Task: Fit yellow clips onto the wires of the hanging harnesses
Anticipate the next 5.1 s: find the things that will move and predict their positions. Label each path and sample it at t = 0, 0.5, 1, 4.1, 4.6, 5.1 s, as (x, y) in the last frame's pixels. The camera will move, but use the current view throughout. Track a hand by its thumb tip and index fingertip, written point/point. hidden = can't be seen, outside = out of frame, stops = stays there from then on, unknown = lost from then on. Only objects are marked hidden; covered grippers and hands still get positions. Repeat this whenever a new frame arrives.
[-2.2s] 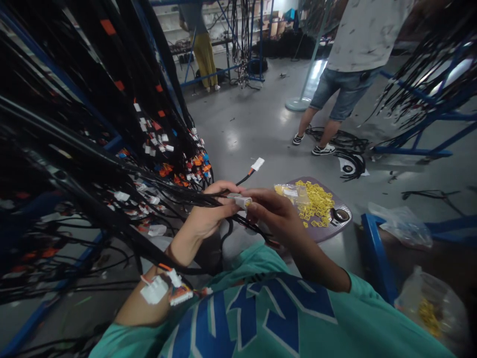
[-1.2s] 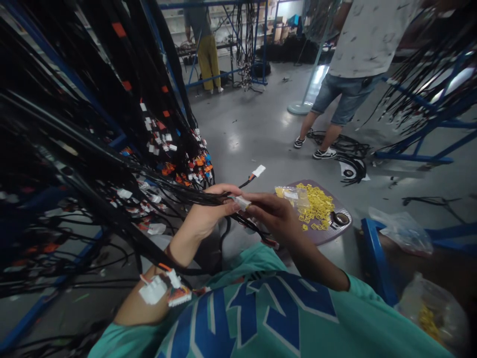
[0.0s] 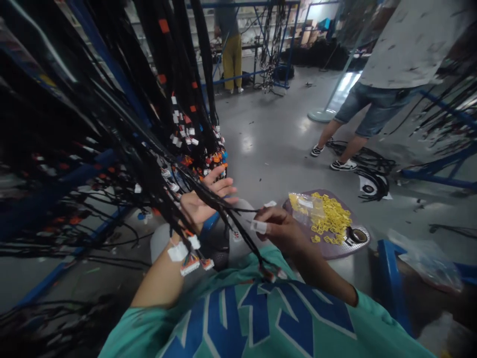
black wire harness bundle with white connectors: (160, 169) (98, 180) (107, 180) hidden hidden hidden
left hand: (211, 197)/(225, 172) (131, 213)/(155, 208) (159, 253)/(162, 244) unknown
right hand: (260, 229)/(258, 228) (228, 240)/(229, 244) (185, 237)/(184, 231) unknown

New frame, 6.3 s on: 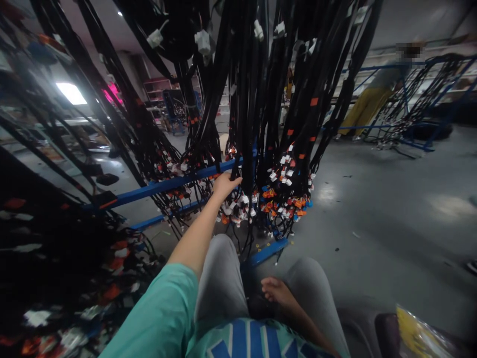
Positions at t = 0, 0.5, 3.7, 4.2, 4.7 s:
black wire harness bundle with white connectors: (244, 139) (249, 172) (313, 211) (329, 221) (315, 215)
left hand: (242, 179)/(236, 183) (252, 221)/(254, 213) (298, 234)/(293, 229) (321, 243)/(309, 238) (315, 246)/(308, 240)
right hand: (266, 286)/(263, 286) (263, 286)/(261, 284) outside outside (396, 317)/(400, 320)

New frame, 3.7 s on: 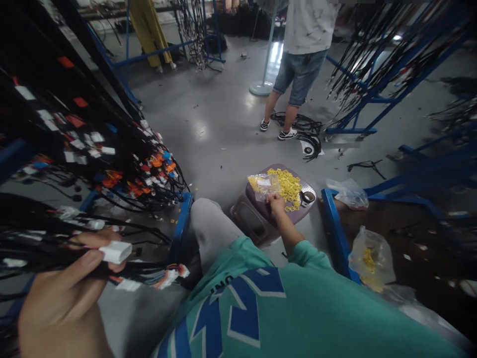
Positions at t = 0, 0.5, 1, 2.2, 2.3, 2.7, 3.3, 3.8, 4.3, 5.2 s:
black wire harness bundle with white connectors: (37, 234) (30, 247) outside outside outside outside outside outside outside outside
small yellow clip: hidden hidden (243, 203) (185, 246) (183, 247) (178, 251) (165, 250) (142, 265) (116, 261) hidden
left hand: (110, 247)/(97, 250) (110, 252)/(111, 248) (94, 273)/(103, 257) (67, 310)/(95, 279) (70, 309)/(95, 278) (83, 291)/(96, 274) (94, 284)/(106, 262) (98, 281)/(103, 262) (93, 276)/(103, 261) (102, 275)/(107, 257)
right hand: (267, 193)/(266, 196) (268, 202)/(271, 200) (241, 202)/(243, 201) (185, 246)/(188, 246) (182, 248)/(185, 247) (177, 254)/(178, 251) (163, 254)/(166, 248) (139, 272)/(154, 259) (114, 269)/(131, 258) (107, 273)/(123, 248)

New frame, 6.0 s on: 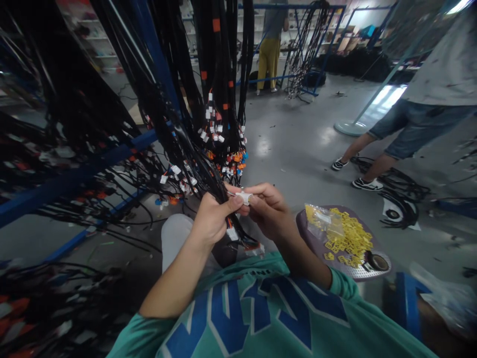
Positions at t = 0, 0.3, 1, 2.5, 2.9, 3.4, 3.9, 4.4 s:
black wire harness bundle with white connectors: (190, 151) (189, 150) (101, 149) (160, 134) (127, 141) (92, 140) (150, 141) (158, 140)
left hand: (251, 198)/(239, 194) (247, 194)/(238, 192) (136, 207)/(135, 203) (192, 177)/(195, 176) (163, 181)/(164, 193) (110, 217)/(136, 223) (190, 192)/(197, 191) (201, 190)/(210, 190)
right hand: (250, 199)/(246, 194) (247, 194)/(243, 194) (243, 220)/(244, 220) (231, 232)/(230, 225) (232, 228)/(232, 228) (230, 231)/(230, 230) (225, 203)/(226, 202) (221, 200)/(223, 199)

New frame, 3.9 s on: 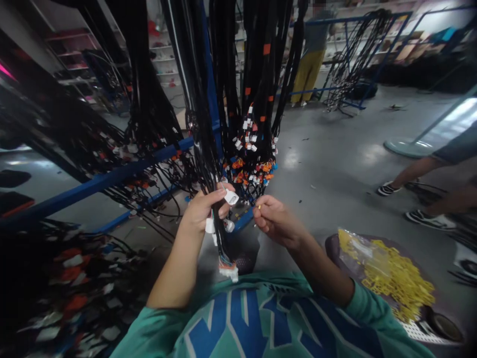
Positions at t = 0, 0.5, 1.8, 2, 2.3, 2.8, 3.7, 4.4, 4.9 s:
black wire harness bundle with white connectors: (203, 144) (209, 144) (208, 133) (209, 132) (205, 130) (207, 135) (148, 159) (164, 142) (166, 136)
small yellow clip: (259, 207) (256, 203) (251, 192) (252, 191) hidden hidden hidden hidden hidden
left hand: (228, 191)/(232, 192) (238, 191)/(244, 192) (250, 181)/(244, 198) (250, 181)/(243, 201) (253, 191)/(241, 198) (258, 195)/(243, 198) (166, 209)/(174, 206) (179, 190)/(170, 171) (171, 182)/(173, 181)
right hand: (259, 207)/(257, 206) (257, 203)/(256, 203) (251, 195)/(249, 196) (249, 194)/(252, 190) (250, 198)/(247, 189) (250, 199)/(249, 196) (236, 197)/(238, 196) (175, 183)/(194, 195) (197, 167)/(198, 164)

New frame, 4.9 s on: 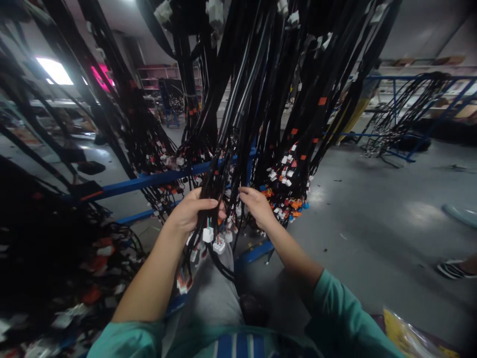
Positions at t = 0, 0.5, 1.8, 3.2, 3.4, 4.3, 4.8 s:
black wire harness bundle with white connectors: (222, 159) (226, 154) (233, 161) (257, 167) (259, 159) (263, 156) (264, 162)
left hand: (222, 205)/(220, 202) (223, 210)/(221, 210) (235, 221)/(232, 215) (267, 231)/(264, 227) (269, 230)/(264, 226) (282, 230)/(270, 225) (285, 239)/(272, 227)
right hand: (239, 191)/(238, 187) (234, 149)/(232, 153) (241, 168)/(248, 176) (270, 204)/(268, 208) (268, 206)/(262, 203) (276, 234)/(273, 240) (270, 216)/(270, 225)

